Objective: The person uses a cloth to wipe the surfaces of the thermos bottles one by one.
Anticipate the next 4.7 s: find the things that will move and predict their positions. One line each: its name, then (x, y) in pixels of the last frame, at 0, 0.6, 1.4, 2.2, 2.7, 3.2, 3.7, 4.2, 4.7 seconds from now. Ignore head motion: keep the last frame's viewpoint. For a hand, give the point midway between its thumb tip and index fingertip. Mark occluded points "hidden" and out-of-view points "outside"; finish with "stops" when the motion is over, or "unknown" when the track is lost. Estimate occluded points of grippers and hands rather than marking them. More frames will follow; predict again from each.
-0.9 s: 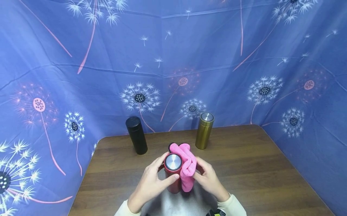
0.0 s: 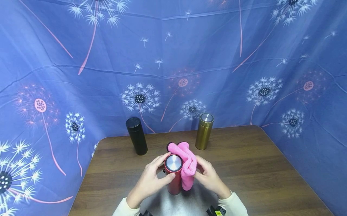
red thermos bottle: (174, 177) (174, 177) (173, 178) (173, 189) (173, 185) (173, 180) (165, 166) (153, 154) (149, 151)
pink cloth: (188, 165) (187, 179) (185, 162) (163, 169) (170, 170) (186, 169) (199, 162) (204, 156) (194, 154)
left hand: (177, 165) (177, 166) (177, 167) (173, 174) (172, 169) (176, 168) (153, 158) (132, 154) (129, 154)
right hand: (191, 166) (189, 178) (190, 164) (167, 176) (177, 183) (197, 174) (209, 163) (214, 160) (201, 158)

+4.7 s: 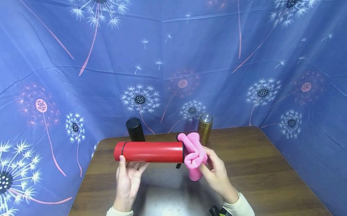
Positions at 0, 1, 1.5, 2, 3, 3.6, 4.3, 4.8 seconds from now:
red thermos bottle: (149, 152) (152, 151) (153, 154) (156, 156) (157, 155) (157, 153) (163, 145) (166, 138)
pink cloth: (194, 154) (192, 164) (192, 157) (195, 158) (196, 171) (198, 172) (206, 167) (211, 165)
left hand: (129, 154) (132, 153) (134, 156) (136, 155) (136, 156) (140, 154) (155, 139) (166, 127)
right hand: (201, 158) (197, 167) (198, 158) (199, 156) (200, 164) (205, 167) (216, 168) (220, 169)

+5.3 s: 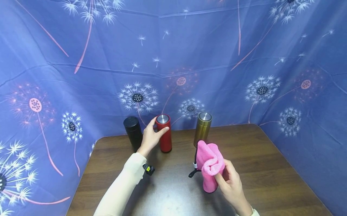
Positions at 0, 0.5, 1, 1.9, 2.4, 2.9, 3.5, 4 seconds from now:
gold thermos bottle: (203, 129) (203, 129) (203, 129) (203, 129) (203, 129) (203, 129) (203, 131) (197, 139)
pink cloth: (210, 164) (208, 166) (209, 166) (210, 166) (211, 167) (212, 168) (215, 168) (220, 167)
left hand: (166, 122) (166, 123) (162, 127) (166, 163) (179, 146) (199, 119) (210, 119) (204, 125)
right hand: (218, 168) (217, 170) (219, 170) (218, 169) (220, 171) (220, 172) (223, 171) (229, 171)

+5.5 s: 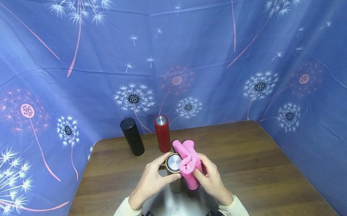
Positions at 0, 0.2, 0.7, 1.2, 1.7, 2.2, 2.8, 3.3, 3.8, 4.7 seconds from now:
pink cloth: (188, 163) (188, 163) (188, 171) (188, 178) (188, 174) (189, 160) (189, 158) (189, 160) (187, 169) (187, 174)
left hand: (181, 165) (181, 166) (181, 166) (178, 165) (177, 165) (177, 165) (176, 167) (179, 166) (174, 166) (176, 165)
right hand: (194, 164) (193, 165) (192, 173) (191, 181) (193, 175) (196, 164) (196, 161) (194, 163) (191, 170) (191, 173)

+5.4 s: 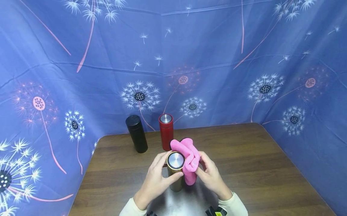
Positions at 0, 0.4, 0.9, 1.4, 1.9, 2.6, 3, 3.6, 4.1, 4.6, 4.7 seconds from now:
pink cloth: (189, 159) (190, 157) (189, 165) (188, 175) (189, 171) (186, 157) (187, 158) (186, 173) (187, 175) (187, 159) (187, 157)
right hand: (195, 162) (195, 160) (193, 168) (192, 177) (192, 172) (192, 159) (192, 162) (189, 174) (190, 175) (192, 161) (193, 160)

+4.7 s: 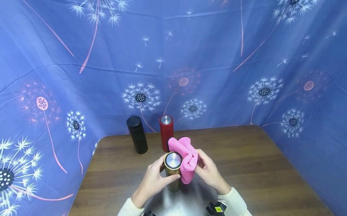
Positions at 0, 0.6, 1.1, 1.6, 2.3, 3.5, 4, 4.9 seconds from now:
gold thermos bottle: (173, 173) (169, 172) hidden hidden (170, 172) (155, 153) (152, 151) (154, 148)
pink cloth: (187, 158) (177, 164) (166, 168) (165, 166) (182, 168) (214, 151) (207, 150) (194, 160)
left hand: (180, 166) (177, 169) (175, 173) (174, 172) (179, 169) (137, 155) (132, 153) (136, 152)
right hand: (192, 161) (186, 170) (173, 176) (172, 174) (193, 173) (226, 157) (215, 154) (202, 160)

